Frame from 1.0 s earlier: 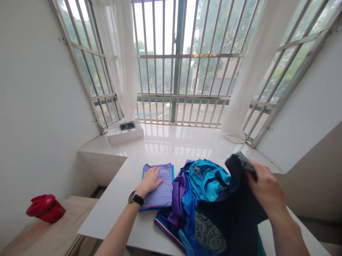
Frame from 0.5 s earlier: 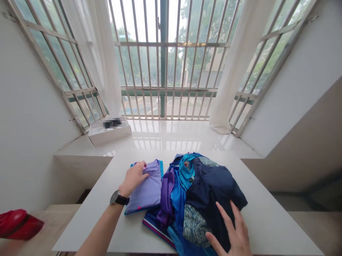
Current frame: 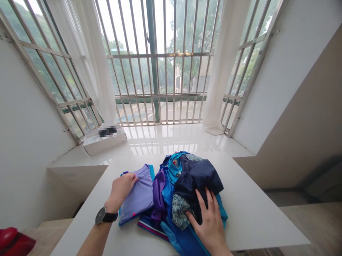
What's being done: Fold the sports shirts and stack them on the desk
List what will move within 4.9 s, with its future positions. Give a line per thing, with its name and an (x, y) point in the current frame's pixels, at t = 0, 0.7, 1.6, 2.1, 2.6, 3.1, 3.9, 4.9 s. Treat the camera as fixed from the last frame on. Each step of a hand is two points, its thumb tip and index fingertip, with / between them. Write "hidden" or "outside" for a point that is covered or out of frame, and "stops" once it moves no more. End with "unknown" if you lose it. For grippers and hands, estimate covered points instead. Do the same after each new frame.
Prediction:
lavender sports shirt: (138, 195) (194, 196) (218, 216) (225, 216) (187, 221) (148, 210) (206, 206) (171, 217)
turquoise sports shirt: (152, 173) (152, 173) (136, 170) (196, 203) (157, 205) (120, 206) (111, 193) (111, 193)
navy shirt with patterned sleeves: (195, 185) (202, 165) (202, 165) (202, 165) (168, 159) (142, 157) (146, 172) (146, 172)
bunch of blue and purple shirts: (161, 201) (161, 201) (161, 201) (161, 201) (122, 200) (90, 199) (86, 206) (86, 206)
left hand: (136, 177)/(134, 179) (178, 184)/(184, 182) (131, 142)/(133, 140) (183, 162)/(180, 146) (151, 205)/(149, 183) (116, 197)/(120, 183) (197, 237)/(188, 189) (145, 193)/(148, 186)
right hand: (190, 207)/(196, 189) (211, 184)/(208, 177) (203, 185)/(207, 170) (215, 193)/(214, 180) unknown

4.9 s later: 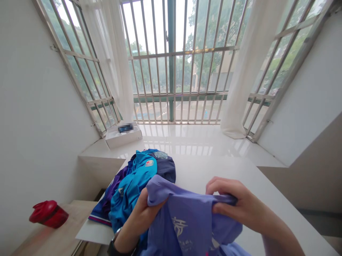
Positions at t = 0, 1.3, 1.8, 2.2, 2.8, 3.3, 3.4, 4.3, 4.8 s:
lavender sports shirt: (190, 224) (204, 234) (209, 236) (218, 239) (216, 209) (222, 207) (220, 203) (227, 202) (228, 204)
turquoise sports shirt: (131, 188) (131, 188) (131, 188) (131, 188) (131, 188) (132, 190) (132, 189) (128, 187) (125, 193)
navy shirt with patterned sleeves: (166, 167) (166, 167) (166, 167) (166, 167) (166, 167) (161, 184) (160, 182) (157, 179) (154, 181)
left hand: (163, 194)/(165, 187) (160, 204)/(160, 207) (165, 208)/(167, 210) (160, 206)/(163, 205) (178, 193)/(185, 183) (156, 198)/(148, 178) (157, 200)/(148, 177) (147, 189)/(145, 172) (204, 234)/(203, 212)
right hand: (211, 205)/(209, 200) outside/(246, 229) unknown

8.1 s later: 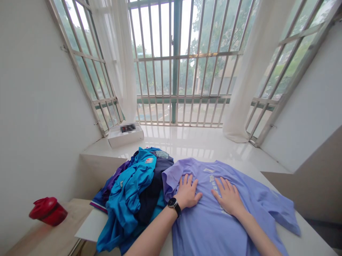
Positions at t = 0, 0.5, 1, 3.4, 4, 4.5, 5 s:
lavender sports shirt: (222, 210) (218, 198) (218, 198) hidden (223, 246) (224, 223) (226, 224)
left hand: (203, 194)/(198, 180) (200, 181)/(194, 167) (200, 180)/(196, 171) unknown
right hand: (213, 191)/(216, 180) (210, 179)/(212, 170) (211, 178)/(212, 170) unknown

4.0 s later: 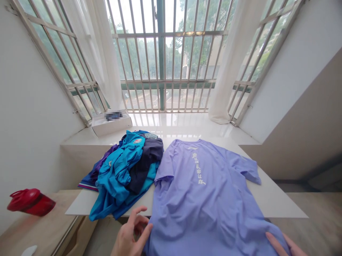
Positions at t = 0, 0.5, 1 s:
lavender sports shirt: (203, 196) (205, 182) (206, 179)
left hand: (150, 222)/(147, 210) (168, 184)/(169, 182) (165, 142)/(162, 136)

